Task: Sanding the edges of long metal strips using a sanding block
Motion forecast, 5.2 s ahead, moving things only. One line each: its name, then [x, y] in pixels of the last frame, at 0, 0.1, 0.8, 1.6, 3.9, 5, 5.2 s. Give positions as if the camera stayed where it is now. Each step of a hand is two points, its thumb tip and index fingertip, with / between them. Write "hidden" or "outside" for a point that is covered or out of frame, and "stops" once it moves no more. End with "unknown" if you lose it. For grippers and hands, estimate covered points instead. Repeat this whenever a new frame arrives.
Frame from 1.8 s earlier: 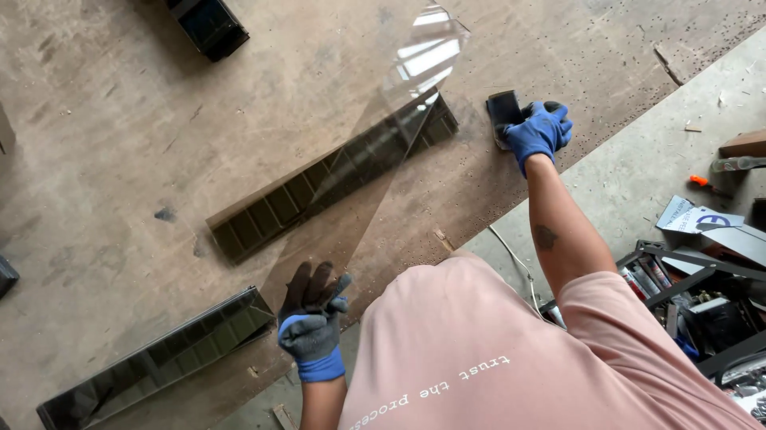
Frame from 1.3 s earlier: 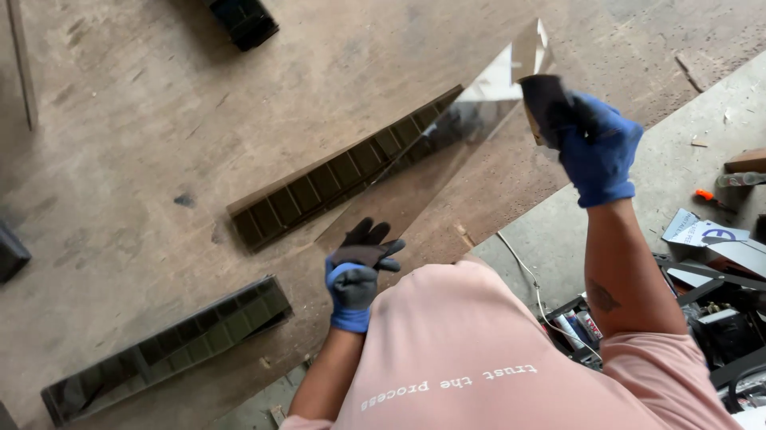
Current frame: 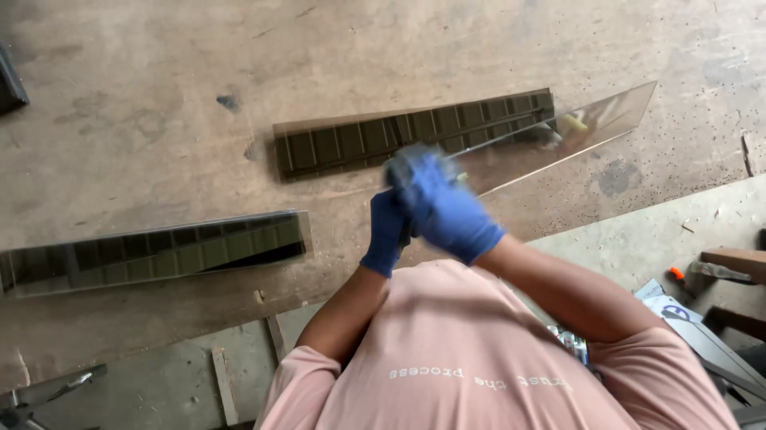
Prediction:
long tinted glass strip: [533, 149] [539, 151] [508, 158] [481, 172] [576, 185] [568, 191] [564, 189]
dark sanding pad: [419, 165] [423, 171] [668, 78] [690, 68] [725, 127] [618, 178] [582, 194]
left hand: [429, 215]/[433, 212] [435, 220]/[438, 215] [417, 222]/[415, 209] [371, 227]/[358, 213] [474, 229]/[479, 216] [475, 214]/[469, 217] [459, 215]/[459, 209]
right hand: [413, 190]/[406, 156] [402, 207]/[386, 174] [652, 113]/[625, 82] [674, 102]/[654, 69] [708, 169]/[705, 127] [589, 206]/[578, 177] [536, 214]/[533, 186]

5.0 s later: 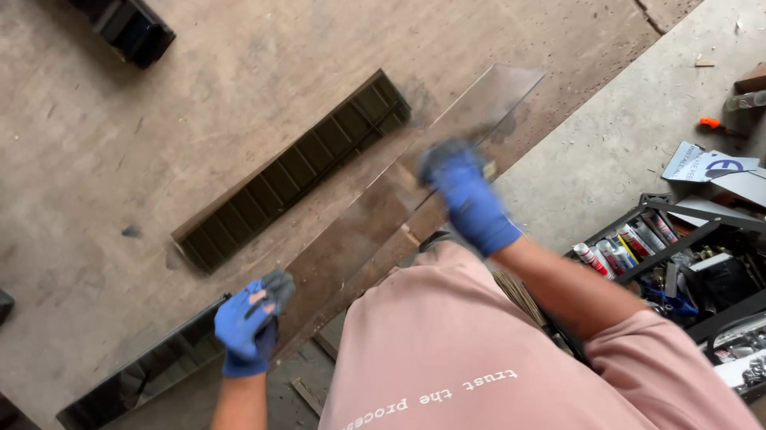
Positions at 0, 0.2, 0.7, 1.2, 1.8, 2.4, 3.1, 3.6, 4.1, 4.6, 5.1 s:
long tinted glass strip: [393, 209] [382, 213] [319, 246] [305, 247] [331, 191] [330, 197] [357, 172] [377, 167] [355, 173] [330, 231] [326, 245]
dark sanding pad: [445, 165] [403, 206] [328, 262] [289, 269] [247, 251] [249, 256] [418, 105] [543, 41] [405, 223] [380, 246] [376, 257]
left hand: [285, 297]/[285, 298] [281, 297]/[282, 289] [250, 294]/[257, 271] [236, 286]/[231, 260] [260, 256]/[265, 243] [246, 259]/[251, 261] [252, 285]/[251, 274] [256, 296]/[249, 279] [228, 320]/[255, 282] [246, 367]/[189, 313] [264, 324]/[277, 314]
right hand: [453, 189]/[424, 168] [388, 235]/[370, 211] [336, 288]/[302, 266] [297, 297]/[254, 278] [255, 274]/[219, 261] [266, 265]/[229, 255] [432, 116]/[404, 102] [566, 53]/[543, 29] [417, 229]/[399, 226] [372, 270]/[354, 217] [358, 286]/[353, 230]

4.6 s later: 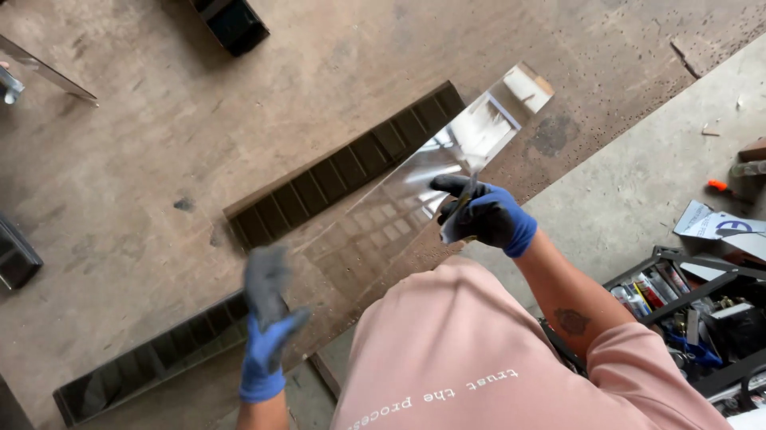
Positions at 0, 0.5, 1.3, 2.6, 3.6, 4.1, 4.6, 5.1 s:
long tinted glass strip: [413, 191] [425, 189] [478, 186] [459, 176] [484, 167] [464, 165] [474, 167] [471, 174]
dark sanding pad: [460, 209] [465, 209] [425, 223] [445, 186] [510, 160] [634, 106] [692, 99] [613, 122]
left hand: [323, 306]/[277, 245] [352, 260]/[367, 251] [367, 240]/[373, 217] [358, 225]/[346, 185] [362, 205]/[354, 222] [351, 193]/[347, 199] [340, 204]/[338, 213] [354, 209]/[353, 211]
right hand: [451, 229]/[435, 182] [445, 235]/[443, 185] [415, 247]/[390, 224] [430, 210]/[417, 187] [511, 171]/[495, 151] [617, 119]/[607, 105] [702, 133]/[709, 83] [620, 135]/[598, 111]

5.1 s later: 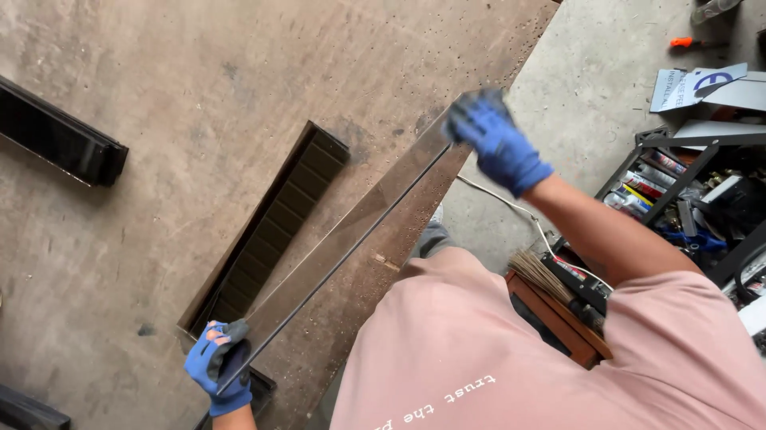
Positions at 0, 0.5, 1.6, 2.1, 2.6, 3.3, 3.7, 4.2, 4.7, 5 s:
long tinted glass strip: [357, 227] [360, 207] [338, 227] [316, 239] [271, 298] [301, 277] [309, 270] [331, 238] [360, 224] [351, 226]
dark sanding pad: [473, 113] [504, 43] [292, 262] [237, 304] [224, 330] [227, 349] [253, 329] [358, 174] [481, 51] [444, 56]
left hand: [242, 335]/[244, 334] [267, 347]/[257, 329] [271, 344]/[265, 347] [274, 326]/[273, 314] [254, 348]/[250, 345] [265, 332]/[269, 339] [263, 344]/[258, 343] [254, 359]/[244, 355] [251, 359]/[238, 364] [259, 362]/[242, 389]
right hand: [487, 123]/[451, 110] [523, 78]/[511, 27] [297, 284]/[277, 278] [243, 332]/[218, 318] [250, 342]/[207, 338] [243, 358]/[220, 350] [280, 350]/[237, 345] [363, 188]/[332, 177] [497, 54]/[472, 30] [449, 62]/[447, 34]

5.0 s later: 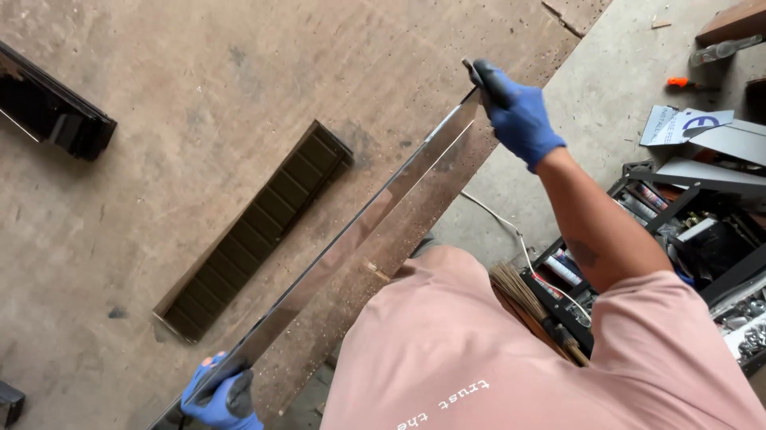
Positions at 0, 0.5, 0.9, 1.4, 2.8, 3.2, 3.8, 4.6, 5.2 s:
long tinted glass strip: [359, 233] [351, 238] [359, 234] [360, 228] [366, 239] [296, 328] [203, 424] [202, 410] outside
dark sanding pad: [476, 79] [457, 118] [478, 86] [434, 240] [398, 289] [428, 252] [285, 349] [261, 415] [237, 394]
left hand: [255, 363]/[236, 390] [251, 367]/[244, 373] [245, 361]/[243, 390] [269, 377]/[262, 363] [285, 345]/[308, 338] outside outside outside outside
right hand: [481, 85]/[483, 58] [488, 127]/[462, 101] [510, 99]/[469, 77] [452, 237]/[429, 228] [381, 300]/[383, 295] [416, 246]/[389, 230] [286, 339]/[275, 346] [257, 414]/[253, 406] [238, 396]/[235, 394]

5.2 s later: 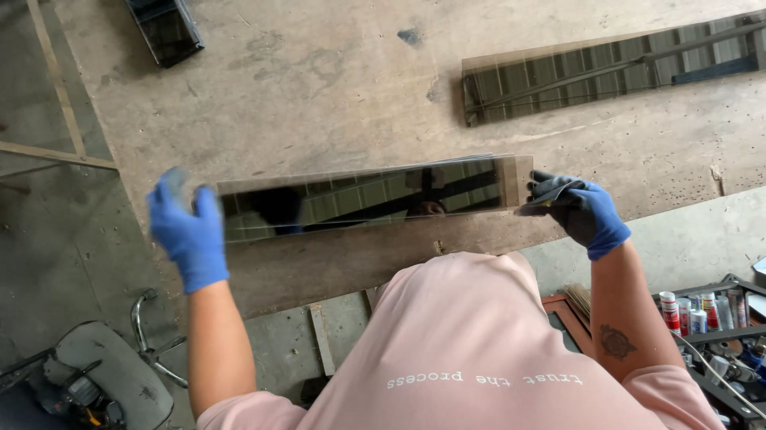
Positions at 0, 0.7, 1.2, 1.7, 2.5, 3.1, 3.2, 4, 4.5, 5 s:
long tinted glass strip: [373, 195] [358, 200] stops
dark sanding pad: [551, 195] [613, 201] outside outside outside outside outside outside outside outside
long tinted glass strip: [622, 66] [622, 66] [622, 66] [622, 66] [602, 78] [625, 59] [636, 58] [738, 88] [740, 154] [748, 137]
left hand: [210, 191]/[191, 175] [621, 178]/[613, 169] outside [508, 39]/[480, 51] [482, 33]/[461, 54] [482, 34]/[472, 23] [491, 39]/[493, 30] [729, 172]/[727, 104] outside [683, 221]/[711, 196]
right hand: [548, 199]/[542, 195] [685, 168]/[633, 168] [731, 159]/[761, 141] outside outside outside outside outside outside [731, 215]/outside

